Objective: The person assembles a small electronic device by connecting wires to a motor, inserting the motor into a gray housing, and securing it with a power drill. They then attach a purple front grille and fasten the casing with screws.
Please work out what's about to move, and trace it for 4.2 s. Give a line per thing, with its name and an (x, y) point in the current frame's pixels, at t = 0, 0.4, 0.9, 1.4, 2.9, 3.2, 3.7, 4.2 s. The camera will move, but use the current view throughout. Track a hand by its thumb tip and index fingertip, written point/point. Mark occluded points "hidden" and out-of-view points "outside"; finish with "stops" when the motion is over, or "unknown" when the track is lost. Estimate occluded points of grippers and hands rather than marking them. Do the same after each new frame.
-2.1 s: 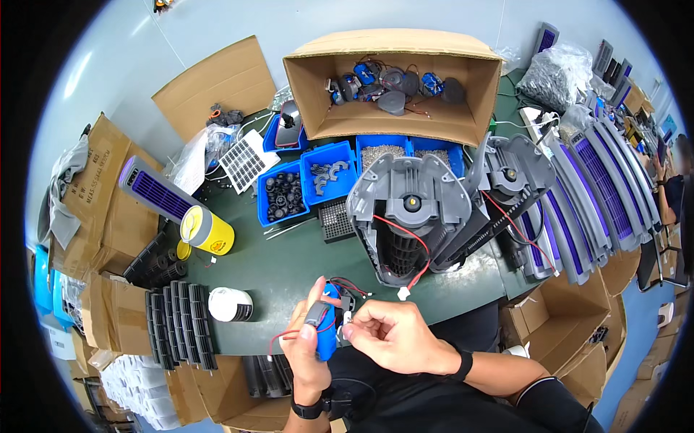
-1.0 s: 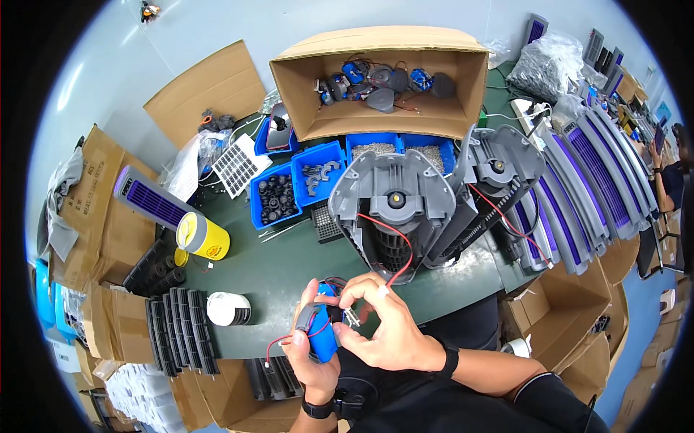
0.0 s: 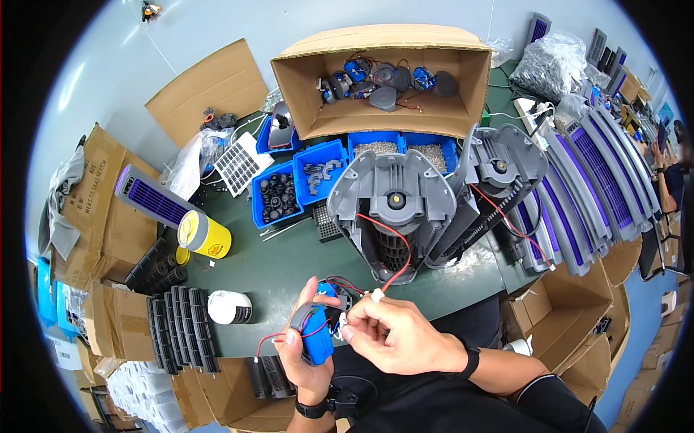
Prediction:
blue motor module with gray cap: (314, 332) (320, 334) (323, 333) (312, 323) (321, 249) (430, 150) (460, 167) (458, 177)
gray tower fan housing: (487, 194) (487, 194) (487, 194) (487, 194) (461, 196) (459, 193) (470, 225) (459, 231)
left hand: (287, 333)/(310, 283) (293, 338)/(311, 284) (300, 337)/(316, 283) (277, 313)/(315, 273) (333, 200)/(408, 172) (571, 145)/(513, 108) (538, 193)/(536, 137) (524, 209)/(538, 151)
right hand: (349, 336)/(358, 330) (345, 342)/(359, 337) (344, 332)/(356, 327) (356, 329)/(361, 324) (431, 240)/(506, 170) (434, 243)/(487, 173) (445, 266)/(495, 190) (445, 267)/(491, 195)

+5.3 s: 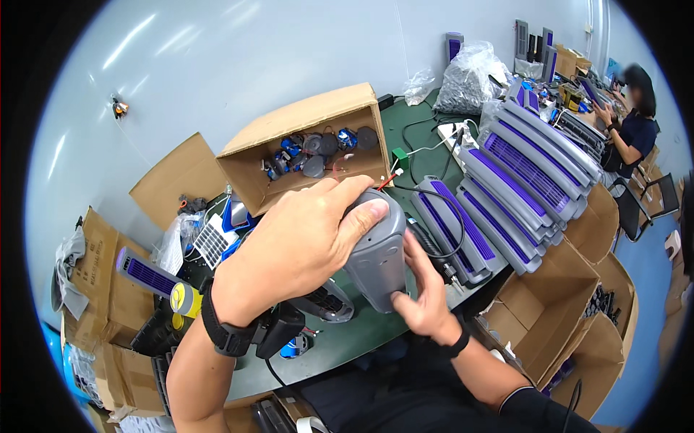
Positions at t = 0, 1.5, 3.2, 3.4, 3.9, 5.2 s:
blue motor module with gray cap: (374, 216) (356, 178) stops
blue motor module with gray cap: (295, 345) (292, 348) (293, 353) (285, 358) (276, 354) (277, 349)
gray tower fan housing: (377, 260) (368, 221) stops
left hand: (369, 205)/(362, 190) (323, 359)/(275, 327) (281, 350)/(285, 339) (271, 350)/(307, 336) (279, 352)/(287, 335) (299, 354)/(272, 333)
right hand: (393, 297)/(405, 231) (335, 365)/(333, 353) (317, 354)/(320, 352) (311, 355)/(309, 358) (299, 363)/(297, 355) (305, 361)/(304, 357)

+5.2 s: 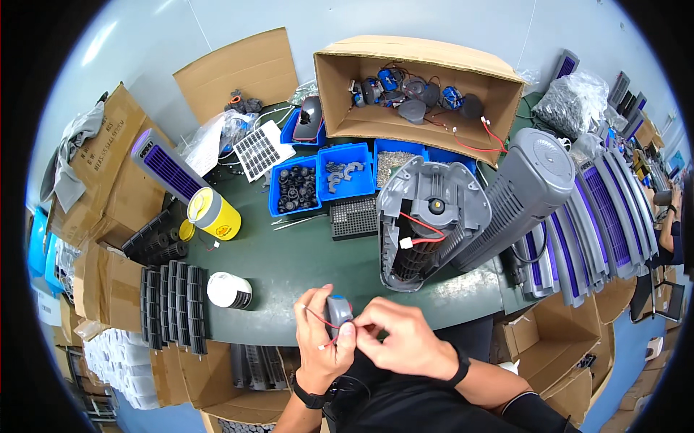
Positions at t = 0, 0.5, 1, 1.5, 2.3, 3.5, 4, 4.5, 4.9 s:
blue motor module with gray cap: (339, 314) (327, 321) (329, 325) (330, 324) (324, 329) (252, 282) (416, 223) (432, 227) (408, 240)
gray tower fan housing: (427, 224) (427, 224) (427, 224) (427, 224) (427, 224) (422, 224) (403, 268) (409, 273) (403, 271)
left hand: (353, 321)/(324, 286) (296, 313)/(332, 290) (314, 329)/(336, 292) (313, 322)/(337, 292) (313, 330)/(333, 292) (234, 276)/(273, 225) (444, 270)/(414, 148) (438, 267)/(448, 169) (417, 289)/(429, 195)
right hand: (358, 331)/(359, 327) (356, 336)/(357, 327) (354, 322)/(356, 315) (352, 320)/(356, 316) (345, 331)/(354, 333) (442, 239)/(420, 188) (422, 270)/(383, 217) (404, 269)/(375, 224) (399, 261)/(371, 229)

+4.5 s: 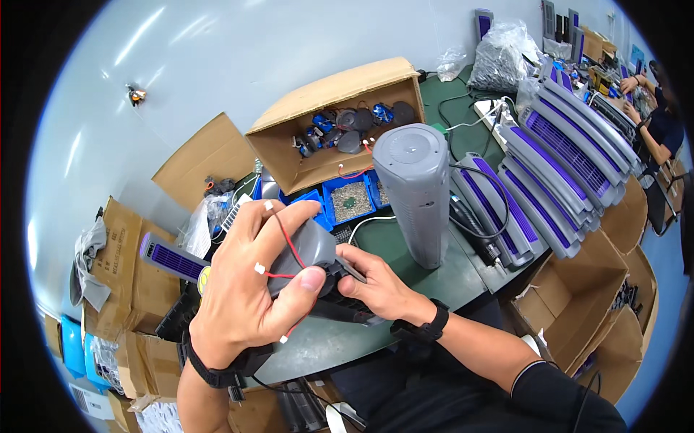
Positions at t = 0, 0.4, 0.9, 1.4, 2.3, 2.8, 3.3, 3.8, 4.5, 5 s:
blue motor module with gray cap: (304, 253) (305, 265) (310, 273) (313, 273) (316, 262) (337, 250) (363, 273) (359, 228) (335, 282) (345, 278)
gray tower fan housing: (342, 287) (340, 286) (341, 290) (344, 290) (344, 294) (351, 290) (361, 307) (368, 274) (364, 343) (370, 339)
left hand: (318, 278)/(307, 209) (329, 298)/(312, 229) (330, 302)/(320, 231) (333, 299)/(323, 232) (346, 326)/(322, 211) (346, 302)/(327, 220) (334, 245)/(327, 259) (280, 228)/(289, 200) (351, 301)/(320, 277) (361, 297)/(326, 279)
right hand: (333, 285)/(318, 256) (329, 280)/(319, 261) (330, 281)/(322, 271) (328, 283)/(320, 270) (349, 327)/(359, 253) (374, 324)/(350, 265) (390, 336)/(365, 304) (392, 332)/(373, 310) (453, 290)/(457, 283) (428, 263)/(452, 219)

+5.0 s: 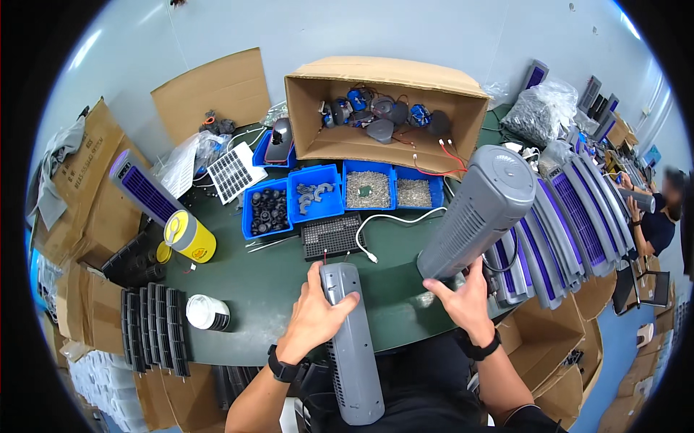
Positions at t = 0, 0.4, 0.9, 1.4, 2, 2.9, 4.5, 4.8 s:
blue motor module with gray cap: (505, 173) (440, 181) (370, 254) (358, 252) stops
blue motor module with gray cap: (338, 272) (340, 272) (334, 272) (317, 270) (326, 268) (328, 271) hidden hidden
gray tower fan housing: (473, 219) (445, 272) (393, 323) (379, 323) stops
gray tower fan housing: (352, 344) (354, 345) (354, 344) (342, 345) (342, 340) (339, 327) (344, 357) (344, 352)
black corded electric screwdriver: (488, 281) (488, 281) (488, 281) (474, 234) (471, 177) (348, 161) (253, 203) (250, 199)
left hand: (354, 297)/(313, 266) (356, 298)/(313, 267) (352, 295)/(309, 265) (332, 291)/(294, 264) (342, 293)/(301, 263) (345, 298)/(304, 269) (353, 291)/(329, 267) (351, 293)/(328, 273)
right hand: (431, 279)/(464, 243) (437, 339)/(466, 279) (395, 372)/(427, 328) (462, 271)/(481, 241) (456, 177)/(457, 145) (342, 158)/(349, 155) (255, 257)/(267, 231) (258, 257)/(269, 230)

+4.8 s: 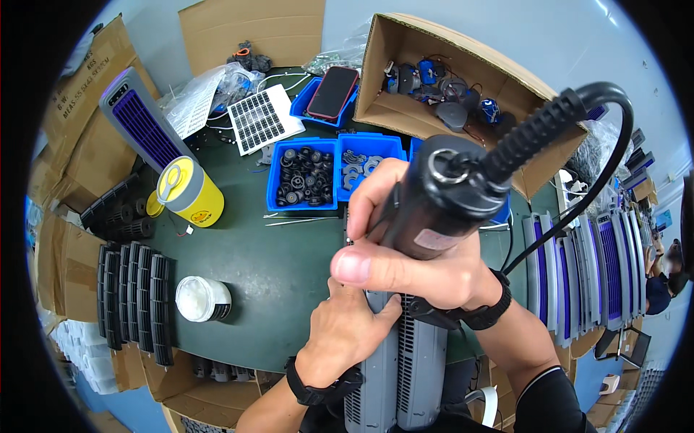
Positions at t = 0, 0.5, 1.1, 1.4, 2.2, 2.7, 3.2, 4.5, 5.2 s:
blue motor module with gray cap: hidden (353, 281) (348, 283) (352, 282) (365, 314) (370, 325) (371, 328) (378, 328) hidden
gray tower fan housing: (372, 368) (357, 352) (352, 352) (352, 352) (362, 354) (364, 361) (364, 363) (370, 363) hidden
black corded electric screwdriver: (428, 211) (408, 152) (413, 150) (423, 154) (392, 163) (461, 138) (424, 180) (411, 174) (404, 149)
left hand: (395, 301)/(367, 269) (380, 331)/(315, 269) (358, 338)/(311, 283) (378, 325)/(309, 275) (396, 343)/(332, 290) (398, 352)/(338, 301) (399, 353)/(339, 302) (403, 357)/(344, 300) unknown
right hand: (332, 279)/(355, 234) (357, 146)/(365, 141) (376, 140)/(374, 145) (382, 164)/(380, 150) (338, 186)/(356, 177) (486, 73)/(434, 100) (438, 93)/(394, 149) (411, 82)/(378, 154) (369, 126)/(365, 145)

